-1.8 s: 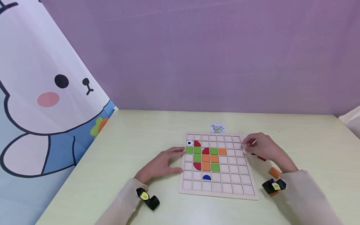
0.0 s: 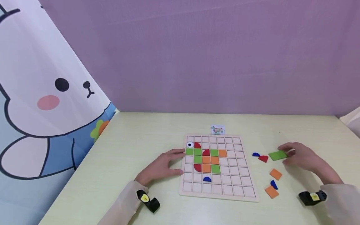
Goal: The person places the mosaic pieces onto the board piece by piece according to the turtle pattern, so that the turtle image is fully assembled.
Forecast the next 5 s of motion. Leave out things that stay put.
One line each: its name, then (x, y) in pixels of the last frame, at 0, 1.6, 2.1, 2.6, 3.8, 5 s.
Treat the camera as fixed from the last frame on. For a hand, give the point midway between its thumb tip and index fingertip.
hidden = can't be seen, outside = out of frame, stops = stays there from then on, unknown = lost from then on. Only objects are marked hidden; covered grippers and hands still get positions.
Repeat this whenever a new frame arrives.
green square tile: (281, 154) (254, 157) (240, 158) (229, 159) (224, 162) (224, 161)
right hand: (281, 156) (253, 157) (238, 157) (229, 157) (223, 160) (233, 160)

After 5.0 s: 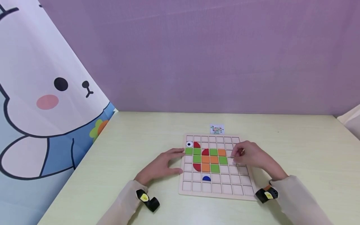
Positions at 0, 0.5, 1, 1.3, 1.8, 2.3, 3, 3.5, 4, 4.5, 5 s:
orange square tile: (274, 173) (274, 173) (274, 173) (274, 173) (274, 172) (272, 171) (263, 168) (247, 165) (233, 165) (225, 169) (225, 169)
right hand: (233, 160) (244, 159) (260, 163) (268, 168) (274, 173) (271, 172) (261, 165) (246, 163) (232, 165) (225, 167) (223, 167)

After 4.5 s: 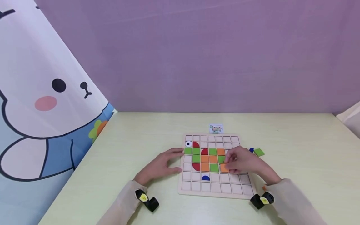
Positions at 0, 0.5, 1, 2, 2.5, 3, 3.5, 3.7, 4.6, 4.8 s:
red quarter-circle tile: (254, 157) (254, 157) (254, 157) (254, 157) (254, 159) (253, 162) (252, 162) (251, 160) (244, 152) (241, 151)
right hand: (224, 166) (222, 167) (222, 166) (255, 157) (253, 162) (253, 166) (251, 164) (250, 160) (243, 153) (240, 151)

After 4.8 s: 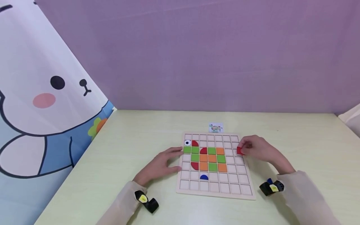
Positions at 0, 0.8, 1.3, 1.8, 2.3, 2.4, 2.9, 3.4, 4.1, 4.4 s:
red quarter-circle tile: (240, 151) (230, 150) stops
right hand: (239, 151) (230, 150) (228, 151) (227, 151) (227, 152) (227, 152) (232, 154) (245, 160) (261, 175) (264, 182)

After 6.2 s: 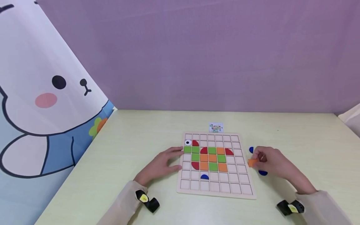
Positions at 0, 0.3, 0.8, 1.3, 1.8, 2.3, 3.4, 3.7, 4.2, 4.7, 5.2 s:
green square tile: hidden hidden hidden hidden hidden hidden (260, 151) (261, 152) (260, 156) (254, 159) (242, 163)
orange square tile: (253, 162) (247, 158) (234, 159) (231, 160) stops
right hand: (252, 165) (247, 159) (235, 157) (231, 158) (231, 159) (232, 160) (259, 153) (260, 154) (260, 158) (254, 159) (240, 163)

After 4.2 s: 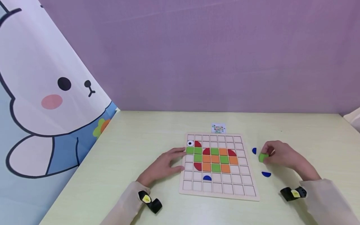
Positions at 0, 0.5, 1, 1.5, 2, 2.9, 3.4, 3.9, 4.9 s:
green square tile: (263, 157) (256, 160) (244, 164) (236, 168) stops
blue semicircle tile: (266, 174) (266, 174) (266, 174) (266, 174) (266, 174) (266, 174) (266, 174) (265, 174) (257, 169)
right hand: (263, 159) (257, 160) (243, 164) (235, 167) (233, 169) (237, 168) (254, 172) (265, 177) (257, 172)

